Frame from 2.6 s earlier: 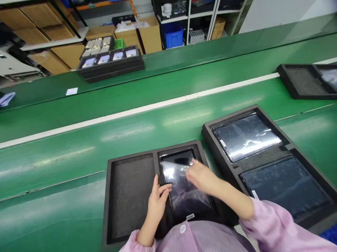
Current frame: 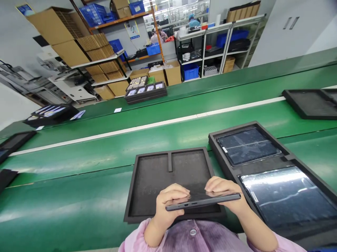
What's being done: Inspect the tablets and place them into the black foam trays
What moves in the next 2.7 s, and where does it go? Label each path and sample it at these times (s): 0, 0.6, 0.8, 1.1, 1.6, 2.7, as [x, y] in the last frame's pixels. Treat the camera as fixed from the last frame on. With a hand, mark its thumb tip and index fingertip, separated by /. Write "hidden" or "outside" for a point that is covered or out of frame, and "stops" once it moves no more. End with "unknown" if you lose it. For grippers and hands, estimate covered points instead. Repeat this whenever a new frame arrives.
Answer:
black tablet: [203, 201] [199, 181] [203, 180] [207, 186] [208, 190] [193, 179]
clear protective film: hidden [199, 182] [202, 181] [206, 188] [207, 193] [194, 181]
left hand: [186, 213]/[189, 199] [183, 164]/[190, 167] [191, 168]/[202, 172] [196, 179]/[206, 180] [197, 180]/[207, 181] unknown
right hand: [217, 204]/[215, 194] [221, 153]/[210, 140] [216, 150]/[208, 131] [221, 164]/[210, 145] [229, 182]/[212, 149] [222, 158]/[212, 153]

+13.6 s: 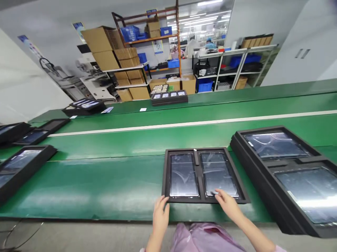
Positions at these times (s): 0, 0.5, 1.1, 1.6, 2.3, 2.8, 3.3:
clear protective film: [183, 174] [183, 174] [183, 174] [183, 173] [181, 173] [185, 161] [184, 166]
left hand: [165, 204]/[167, 198] [174, 173]/[179, 171] [190, 153]/[190, 154] [189, 152]/[190, 155] [172, 167]/[176, 164] [168, 166]/[178, 168] [203, 158]/[208, 157]
right hand: [216, 196]/[212, 193] [214, 190]/[210, 188] [197, 191]/[193, 186] [198, 191]/[194, 185] [196, 186]/[193, 181] [202, 156]/[199, 158] [233, 180]/[228, 179]

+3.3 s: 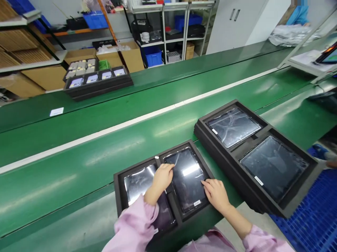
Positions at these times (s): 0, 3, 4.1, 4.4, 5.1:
black tablet: [147, 200] [147, 200] [140, 219] [136, 228] [136, 249]
black tablet: [188, 180] [186, 174] [150, 209] [138, 217] [138, 239]
left hand: [170, 172]/[175, 167] [173, 179]/[172, 174] [131, 213]/[127, 201] [114, 247]/[120, 226] outside/[118, 248]
right hand: [206, 185]/[201, 183] [213, 195]/[212, 185] [147, 194]/[151, 190] [149, 236]/[151, 217] outside/[152, 230]

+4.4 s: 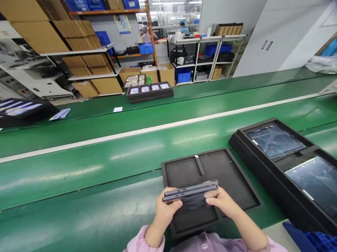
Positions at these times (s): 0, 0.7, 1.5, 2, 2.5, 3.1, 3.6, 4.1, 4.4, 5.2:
black tablet: [191, 196] [199, 201] [196, 201] [194, 198] [193, 196] [194, 195] [194, 197] [196, 197] [197, 200] outside
black tablet: [191, 188] [199, 197] [203, 200] [199, 197] [198, 197] [199, 196] [199, 198] [201, 197] [208, 196] outside
left hand: [182, 199]/[177, 191] [190, 219]/[189, 197] [180, 165]/[181, 165] [187, 166]/[187, 159] [187, 166]/[187, 160] [189, 170]/[188, 159] [190, 185]/[186, 171] [192, 190]/[187, 180] [187, 188]/[190, 193] [184, 233]/[185, 229]
right hand: [206, 200]/[202, 191] [215, 206]/[212, 193] [198, 198]/[201, 193] [191, 166]/[188, 160] [188, 166]/[187, 160] [190, 170]/[187, 158] [194, 185]/[193, 167] [197, 216]/[193, 188] [209, 218]/[197, 196] outside

